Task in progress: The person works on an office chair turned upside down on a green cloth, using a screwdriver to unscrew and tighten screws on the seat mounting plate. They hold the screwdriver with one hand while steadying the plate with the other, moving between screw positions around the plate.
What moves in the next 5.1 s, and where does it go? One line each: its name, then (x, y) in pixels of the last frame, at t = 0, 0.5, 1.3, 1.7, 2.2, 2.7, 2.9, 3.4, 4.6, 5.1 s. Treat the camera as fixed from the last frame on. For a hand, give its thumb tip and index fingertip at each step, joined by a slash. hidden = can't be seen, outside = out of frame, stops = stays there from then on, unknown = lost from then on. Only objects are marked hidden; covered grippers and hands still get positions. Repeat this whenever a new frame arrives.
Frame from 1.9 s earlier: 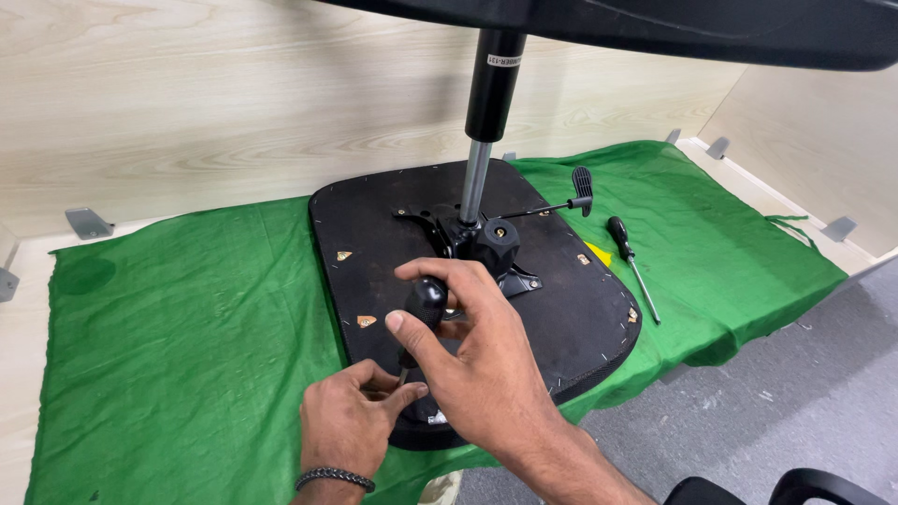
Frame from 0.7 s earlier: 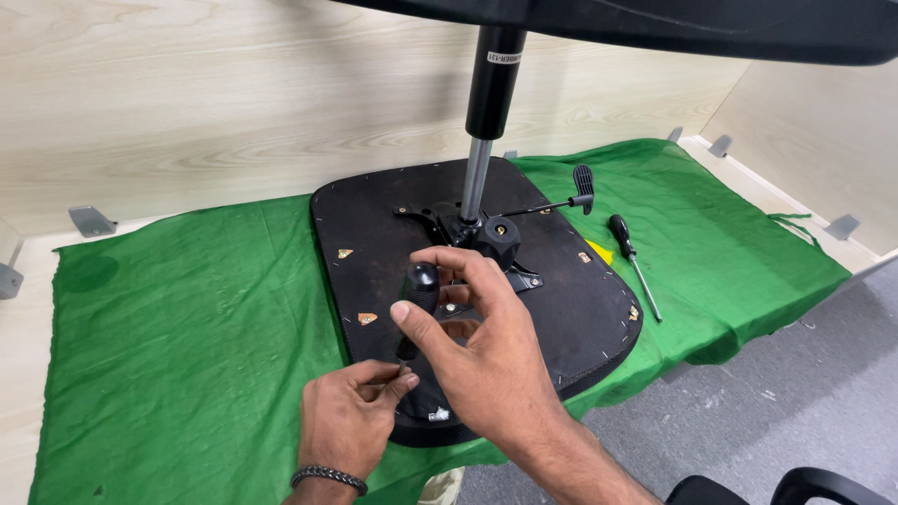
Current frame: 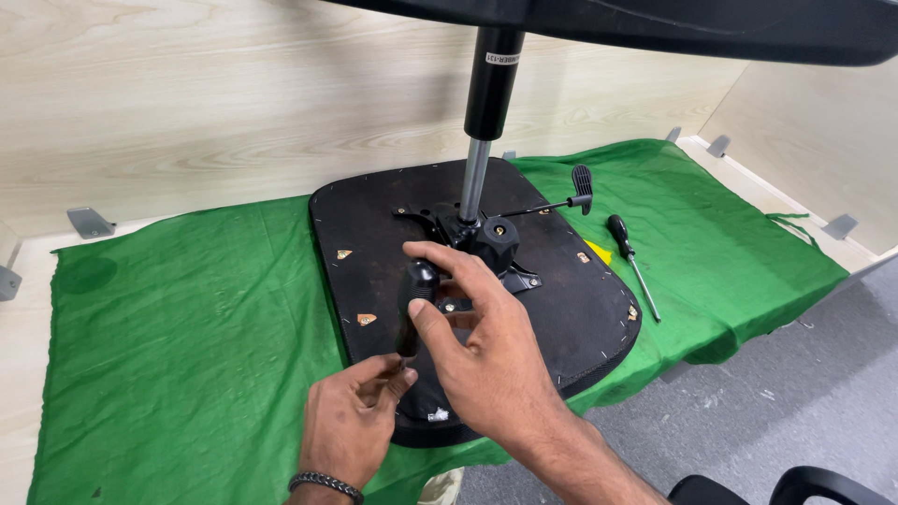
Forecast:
black-handled screwdriver: (414, 311) (429, 326) (460, 317) (463, 323) (480, 333) (486, 324) (483, 321) (476, 320) (467, 323) (418, 269)
brass screw: hidden hidden (393, 401) (390, 395) (387, 388) (404, 347) (410, 332) hidden (432, 301) hidden
black office chair: (471, 272) (471, 272) (471, 272) (471, 272) (471, 272) (471, 272) (437, 230) (402, 246) (456, 252) (456, 252)
left hand: (415, 370)/(399, 364) (413, 399)/(402, 383) (400, 405)/(389, 405) (402, 386)/(378, 387) (397, 381)/(376, 384) (417, 336)/(412, 328) (417, 333)/(419, 327) (409, 328)/(410, 326) (390, 334)/(398, 323) (368, 327)/(356, 301)
right hand: (415, 307)/(407, 248) (421, 309)/(426, 255) (471, 288)/(483, 253) (474, 295)/(486, 262) (527, 295)/(536, 306) (543, 316)/(532, 335) (540, 310)/(530, 330) (530, 308)/(524, 328) (512, 291)/(512, 306) (417, 271)/(431, 246)

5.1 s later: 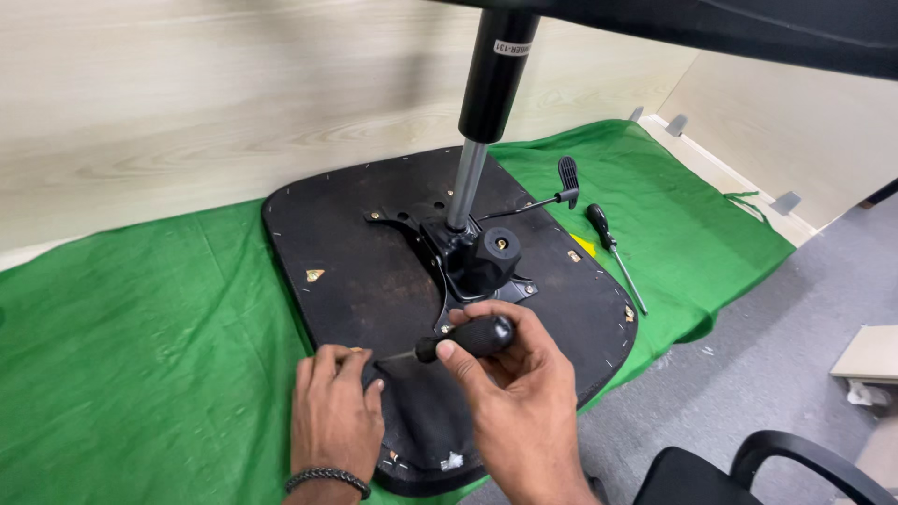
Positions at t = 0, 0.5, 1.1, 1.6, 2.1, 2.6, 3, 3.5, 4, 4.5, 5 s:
black-handled screwdriver: (446, 342) (413, 332) (412, 321) (397, 298) (393, 296) (397, 300) (368, 305) (365, 300) (369, 283) (368, 293) (380, 292)
left hand: (376, 383)/(364, 347) (366, 379)/(352, 340) (370, 385)/(361, 349) (372, 389)/(366, 349) (376, 367)/(368, 348) (386, 350)/(377, 346) (377, 346)/(367, 352) (372, 342)/(360, 351) (370, 343)/(365, 337) (380, 344)/(368, 344) (380, 347)/(370, 346)
right hand: (445, 347)/(464, 311) (407, 349)/(421, 300) (406, 339)/(415, 292) (389, 315)/(397, 281) (386, 311)/(396, 279) (389, 317)/(394, 278) (334, 321)/(372, 312) (351, 326)/(345, 281) (346, 289)/(385, 285) (373, 306)/(365, 279) (371, 276)/(412, 275)

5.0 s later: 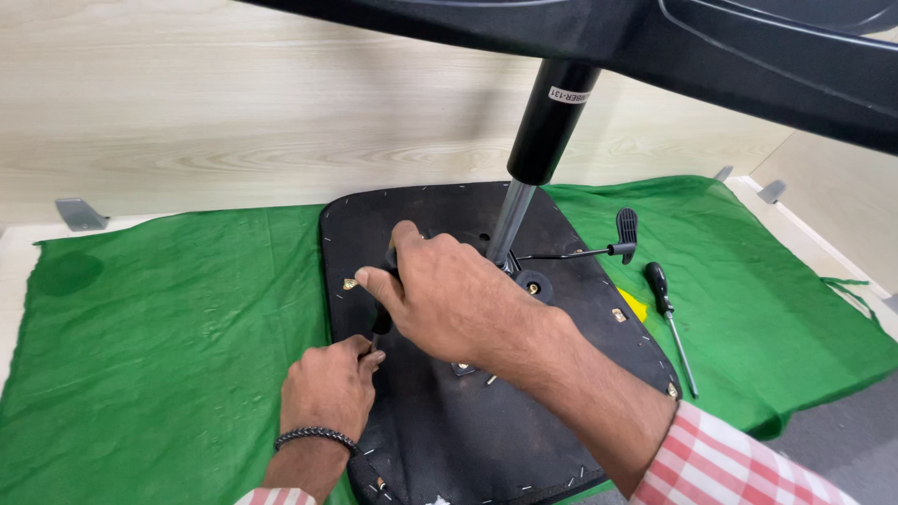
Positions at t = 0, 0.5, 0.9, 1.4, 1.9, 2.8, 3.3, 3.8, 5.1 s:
black-handled screwdriver: (384, 297) (372, 304) (380, 286) (374, 283) (378, 290) (377, 287) (375, 282) (384, 281) (371, 286)
left hand: (379, 355)/(368, 353) (375, 355)/(367, 355) (377, 348)/(360, 353) (372, 346)/(365, 343) (379, 353)/(363, 353) (361, 360)/(351, 352) (364, 348)/(362, 338) (375, 353)/(356, 350) (356, 352)/(361, 337)
right hand: (376, 281)/(417, 282) (373, 314)/(370, 299) (355, 288)/(389, 260) (351, 305)/(350, 252) (374, 303)/(369, 263) (370, 299)/(373, 251) (374, 294)/(371, 253) (379, 287)/(383, 251) (369, 296)/(352, 250)

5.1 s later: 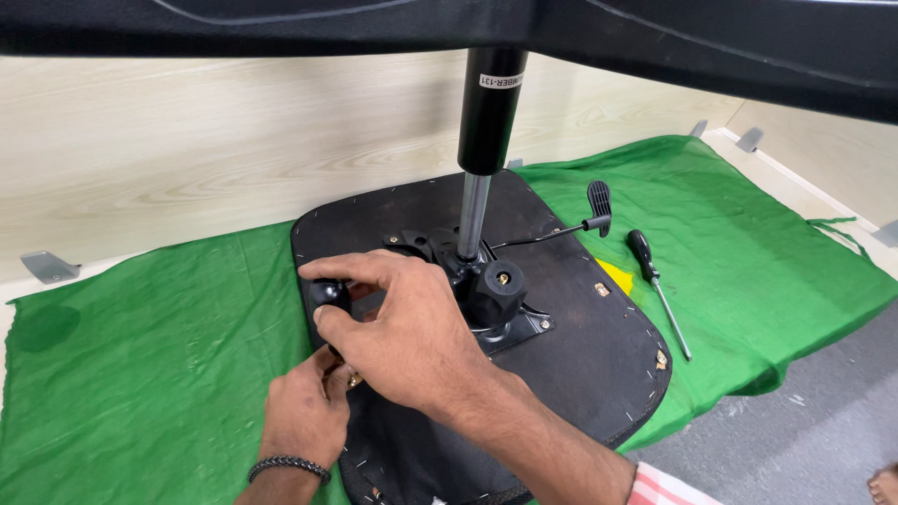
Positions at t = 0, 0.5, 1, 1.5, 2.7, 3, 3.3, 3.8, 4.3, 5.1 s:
left hand: (343, 366)/(347, 350) (343, 367)/(347, 351) (345, 367)/(347, 355) (344, 366)/(348, 352) (350, 367)/(344, 360) (350, 363)/(346, 360) (353, 366)/(345, 364) (346, 367)/(340, 359) (347, 366)/(348, 358) (352, 360)/(344, 370)
right hand: (326, 316)/(307, 271) (325, 318)/(309, 274) (326, 316)/(327, 267) (324, 313)/(323, 271) (331, 307)/(310, 264) (315, 312)/(315, 274) (335, 311)/(330, 268) (312, 317)/(292, 279) (326, 308)/(308, 268) (317, 307)/(314, 269)

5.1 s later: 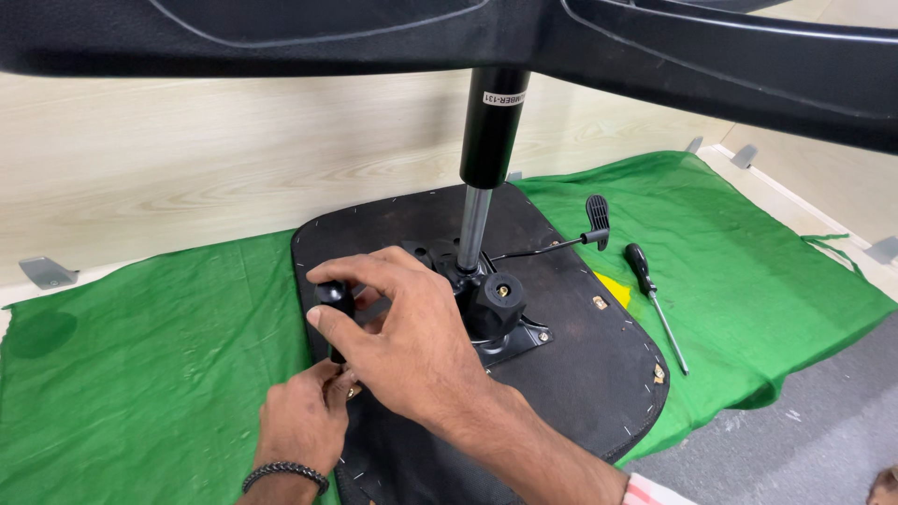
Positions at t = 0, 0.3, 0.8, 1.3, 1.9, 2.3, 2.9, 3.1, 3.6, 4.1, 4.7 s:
right hand: (321, 318)/(318, 281) (330, 315)/(331, 276) (316, 333)/(315, 289) (309, 323)/(316, 291) (320, 326)/(322, 284) (329, 317)/(341, 282) (317, 312)/(312, 273) (310, 306)/(308, 291) (317, 320)/(328, 294) (323, 311)/(341, 295) (319, 312)/(325, 267)

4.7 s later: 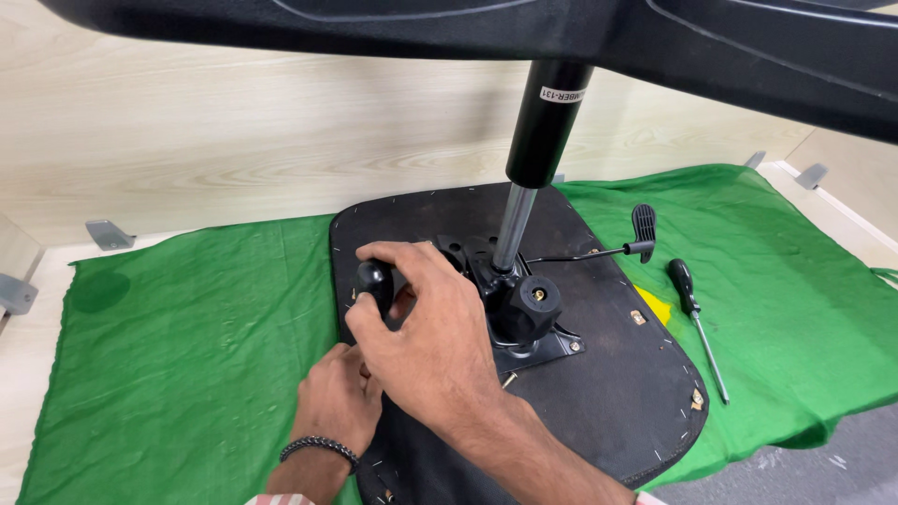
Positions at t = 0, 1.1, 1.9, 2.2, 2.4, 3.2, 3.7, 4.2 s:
black-handled screwdriver: (373, 290) (385, 317) (377, 321) (382, 328) (375, 325) (371, 316) (379, 332) (386, 318)
right hand: (358, 301)/(367, 255) (355, 331)/(375, 299) (351, 338)/(388, 324) (359, 351)/(383, 334) (353, 348)/(378, 329) (356, 331)/(385, 299) (344, 323)/(405, 325) (368, 329)/(395, 297)

